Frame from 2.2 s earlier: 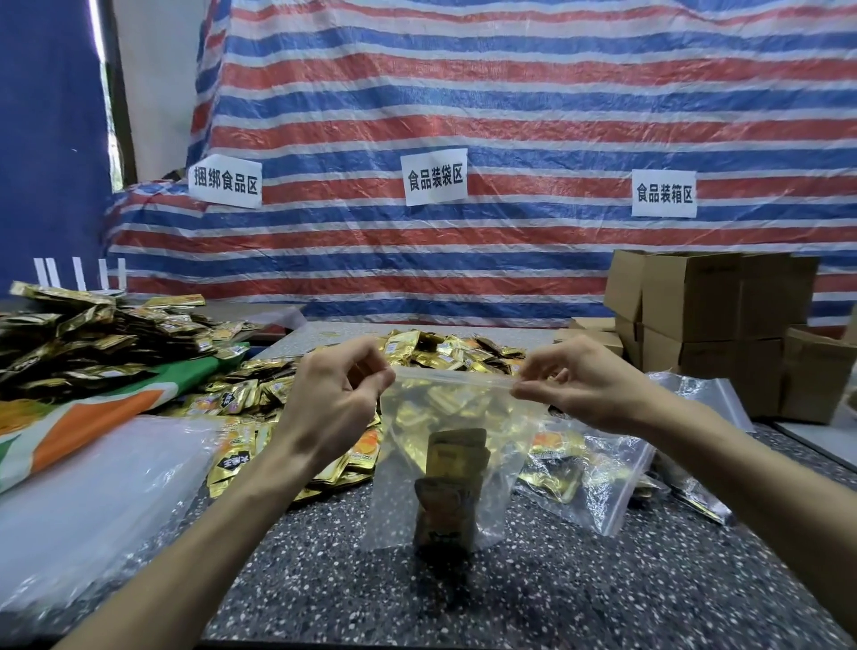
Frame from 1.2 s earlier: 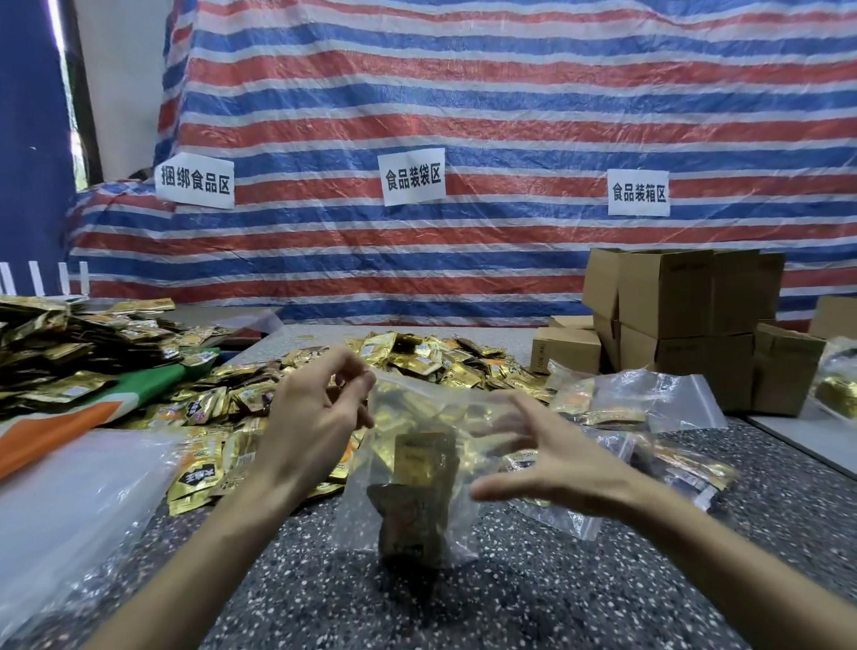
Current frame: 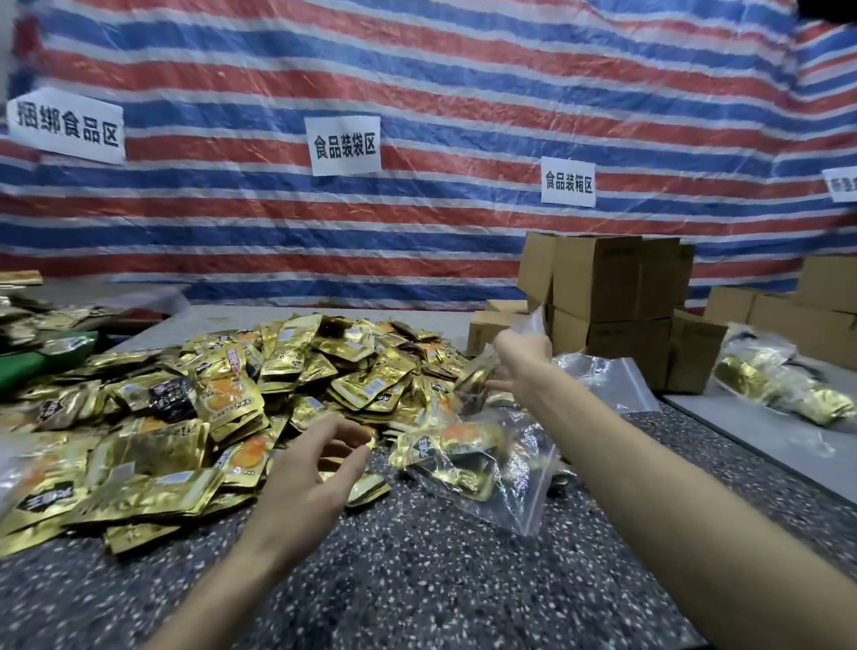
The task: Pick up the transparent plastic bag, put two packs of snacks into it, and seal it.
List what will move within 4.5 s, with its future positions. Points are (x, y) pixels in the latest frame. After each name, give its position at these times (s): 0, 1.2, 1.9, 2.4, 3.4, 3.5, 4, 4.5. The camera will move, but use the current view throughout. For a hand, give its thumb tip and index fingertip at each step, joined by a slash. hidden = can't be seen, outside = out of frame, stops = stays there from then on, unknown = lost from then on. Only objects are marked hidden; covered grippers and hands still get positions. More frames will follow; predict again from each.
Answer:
clear zip bag of gold snacks: (498, 362) (478, 371) stops
transparent zip bag: hidden outside (314, 481) (309, 512) (301, 514) (298, 515) (298, 537) (228, 530)
gold snack pack: (359, 485) (359, 485) (359, 485) (359, 485) hidden hidden hidden (324, 463)
left hand: (367, 450)/(372, 443) outside (333, 508)/(342, 507) (333, 512)/(323, 531) (303, 501)/(321, 518) (287, 491)/(316, 511) (303, 489)/(298, 521) (226, 491)/(213, 535)
right hand: (497, 356)/(513, 344) (361, 467)/(356, 464) (384, 421)/(373, 475) (361, 462)/(362, 496) (322, 520)/(329, 527) (325, 513)/(330, 525) (322, 519)/(329, 523) (336, 496)/(356, 445)

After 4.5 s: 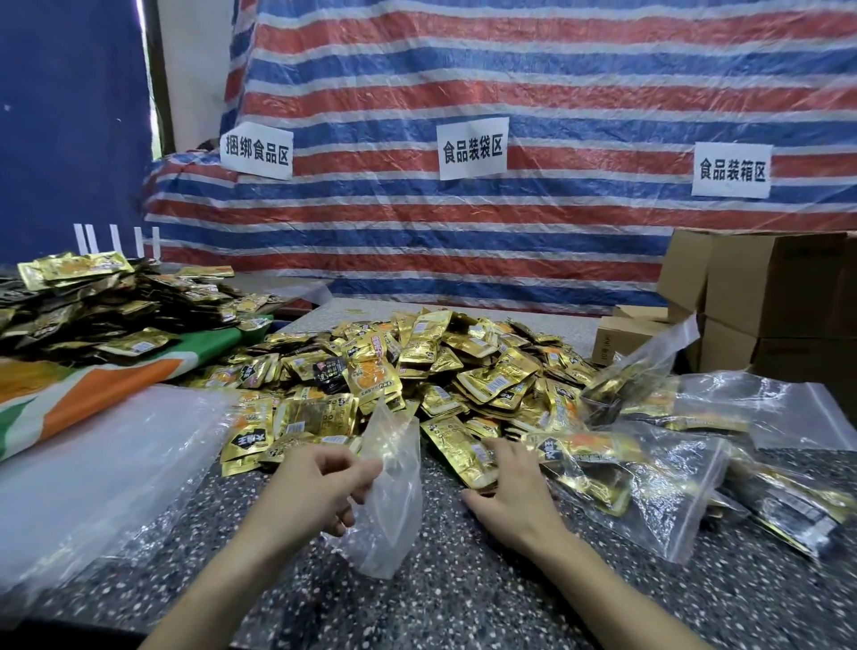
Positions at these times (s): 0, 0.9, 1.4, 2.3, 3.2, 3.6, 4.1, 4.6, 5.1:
transparent zip bag: (382, 493) (404, 499) (418, 497) (412, 480) (411, 462) (406, 462) (409, 466) (408, 472) (419, 482)
gold snack pack: (459, 450) (493, 393) (472, 419) (470, 419) (431, 505) (430, 502) (430, 507) (433, 511) (443, 530)
gold snack pack: (305, 445) (305, 445) (305, 445) (305, 445) (315, 453) (320, 456) (308, 389) (425, 284) (390, 469)
left hand: (381, 460)/(371, 495) (413, 428)/(412, 469) (426, 403)/(433, 454) (457, 436)/(463, 398) (345, 325)/(368, 352) (369, 471)/(359, 441) (305, 336)/(306, 332) (390, 247)/(405, 245) (424, 363)/(408, 373)
right hand: (463, 485)/(481, 439) (541, 417)/(524, 377) (509, 423)/(496, 390) (473, 375)/(481, 377) (483, 375)/(488, 370) (476, 377)/(484, 373) (478, 382)/(477, 380) (480, 381)/(477, 385) (478, 382)/(480, 378)

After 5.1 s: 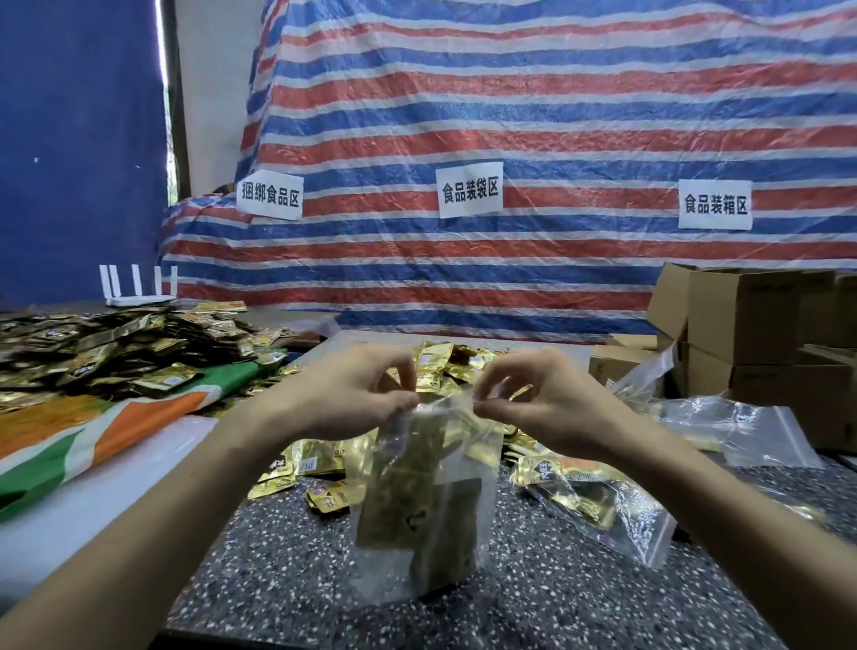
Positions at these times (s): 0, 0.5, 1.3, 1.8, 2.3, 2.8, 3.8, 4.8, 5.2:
transparent zip bag: (426, 493) (454, 483) (465, 483) (456, 479) (438, 495) (438, 498) (488, 483) (512, 457) (501, 444)
gold snack pack: (447, 535) (490, 510) (482, 527) (483, 525) (483, 533) (484, 538) (489, 533) (490, 513) (511, 520)
gold snack pack: (402, 482) (442, 513) (415, 531) (416, 529) (412, 535) (414, 538) (424, 532) (448, 510) (455, 503)
left hand: (428, 393)/(415, 401) (390, 455)/(397, 427) (405, 386)/(400, 386) (403, 385)/(399, 387) (404, 395)/(401, 393) (403, 397)/(403, 411) (405, 391)/(408, 403) (484, 384)/(493, 395) (446, 376)/(447, 378)
right hand: (474, 408)/(475, 404) (491, 401)/(499, 395) (546, 398)/(544, 384) (520, 390)/(522, 369) (404, 399)/(408, 397) (409, 403)/(413, 401) (553, 415)/(556, 418) (470, 549)/(462, 487) (522, 475)/(527, 485)

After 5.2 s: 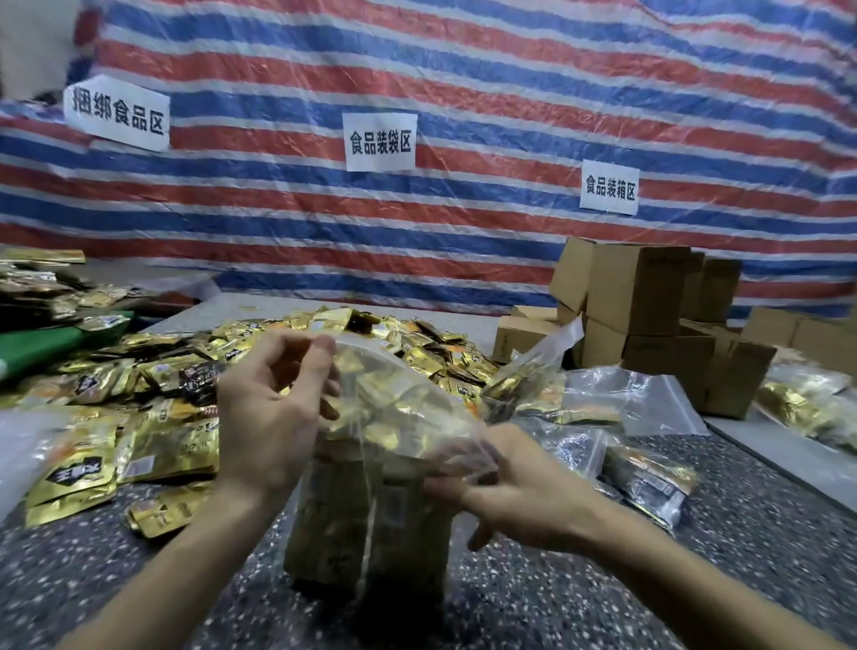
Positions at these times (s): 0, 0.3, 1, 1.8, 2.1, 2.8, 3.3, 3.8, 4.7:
transparent zip bag: (388, 462) (462, 376) (584, 371) (541, 383) stops
gold snack pack: (408, 533) (452, 406) hidden hidden hidden hidden hidden hidden hidden
transparent zip bag: hidden hidden hidden hidden outside outside (89, 357) (330, 487) (340, 508)
left hand: (327, 341)/(328, 344) (405, 406)/(383, 341) (445, 495)/(453, 471) (273, 463)/(277, 451) outside outside (131, 404)/(133, 419) (392, 509)/(397, 493) (362, 481)/(368, 506)
right hand: (425, 471)/(431, 482) (480, 351)/(483, 357) (531, 345)/(504, 368) (405, 438)/(395, 444) (405, 439)/(395, 444) (403, 444)/(392, 453) (413, 438)/(401, 455) (394, 453)/(384, 467) (359, 478)/(367, 513)

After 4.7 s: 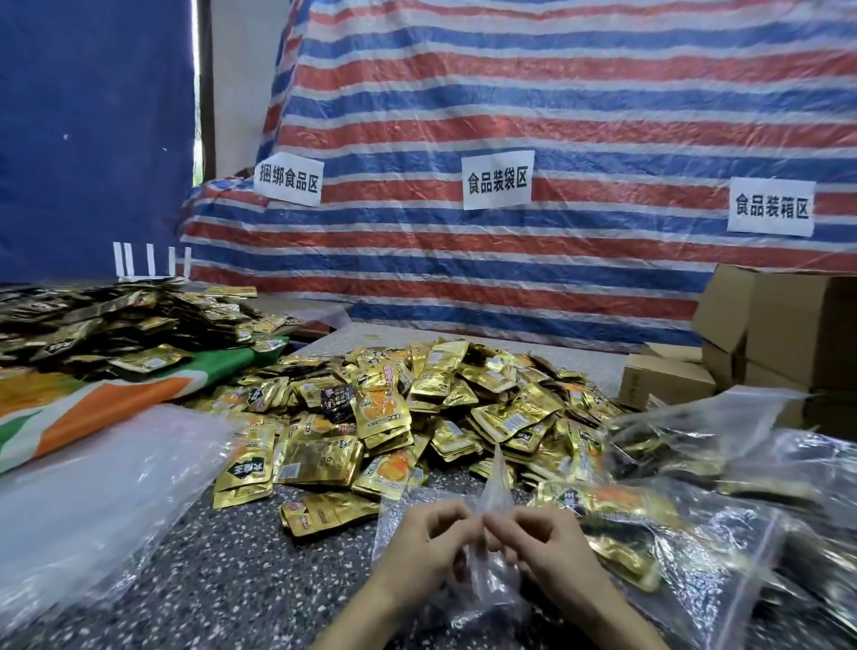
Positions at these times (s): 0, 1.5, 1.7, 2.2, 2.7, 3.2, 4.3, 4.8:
transparent zip bag: (462, 543) (430, 549) (441, 501) (470, 501) (472, 508) (465, 517) (507, 537) (523, 477)
gold and orange snack pack: (380, 410) (380, 410) (383, 409) (391, 407) (389, 404) (388, 339) (504, 508) (495, 534)
left hand: (481, 518)/(487, 546) (454, 433)/(449, 457) (432, 407)/(423, 430) (404, 442)/(387, 389) (409, 423)/(391, 396) (340, 301)/(365, 315) (535, 415)/(503, 428) (502, 353)/(491, 336)
right hand: (480, 514)/(486, 552) (517, 520)/(500, 516) (529, 502)/(523, 513) (552, 500)/(551, 511) (541, 500)/(537, 513) (523, 507)/(532, 508) (544, 482)/(546, 477) (582, 468)/(588, 457)

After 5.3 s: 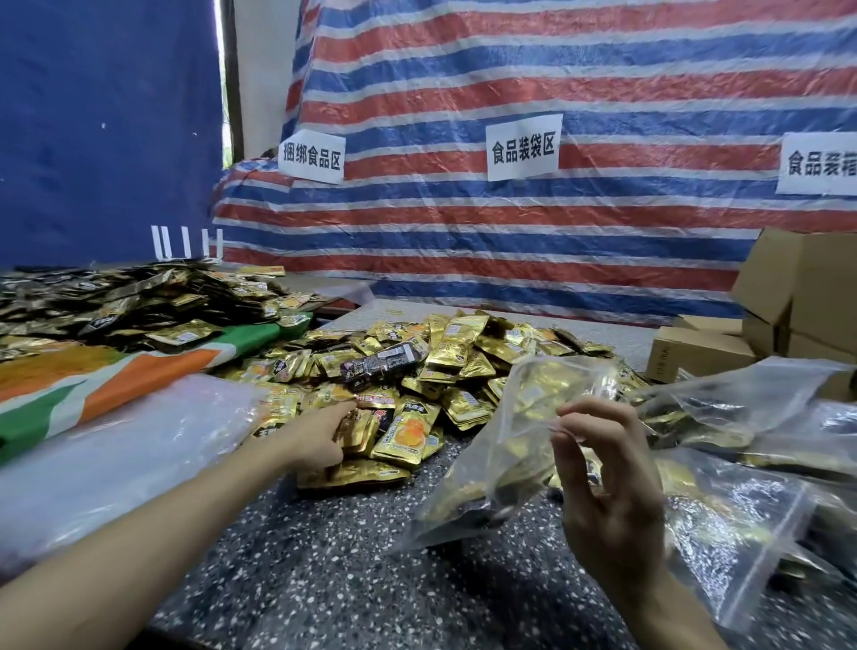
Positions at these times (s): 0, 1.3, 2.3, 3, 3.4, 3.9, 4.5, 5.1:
transparent zip bag: (516, 453) (479, 475) (470, 473) (447, 495) (448, 492) (470, 497) (466, 466) (481, 463)
gold and orange snack pack: (482, 493) (463, 499) (464, 487) (463, 527) (459, 526) (522, 594) (508, 534) (525, 526)
gold snack pack: (345, 433) (545, 339) (492, 463) (464, 510) (453, 508) (419, 562) (410, 500) (426, 500)
left hand: (332, 455)/(357, 402) (549, 285)/(507, 273) (515, 422)/(475, 432) (428, 443)/(375, 421) (438, 429)/(391, 428) (436, 362)/(425, 365) (378, 342)/(383, 338) (409, 347)/(400, 346)
right hand: (562, 432)/(552, 422) (534, 454)/(528, 453) (523, 429)/(524, 426) (514, 502)/(541, 491) (517, 458)/(559, 452) (544, 403)/(601, 404) (583, 385)/(580, 353) (576, 367)/(569, 340)

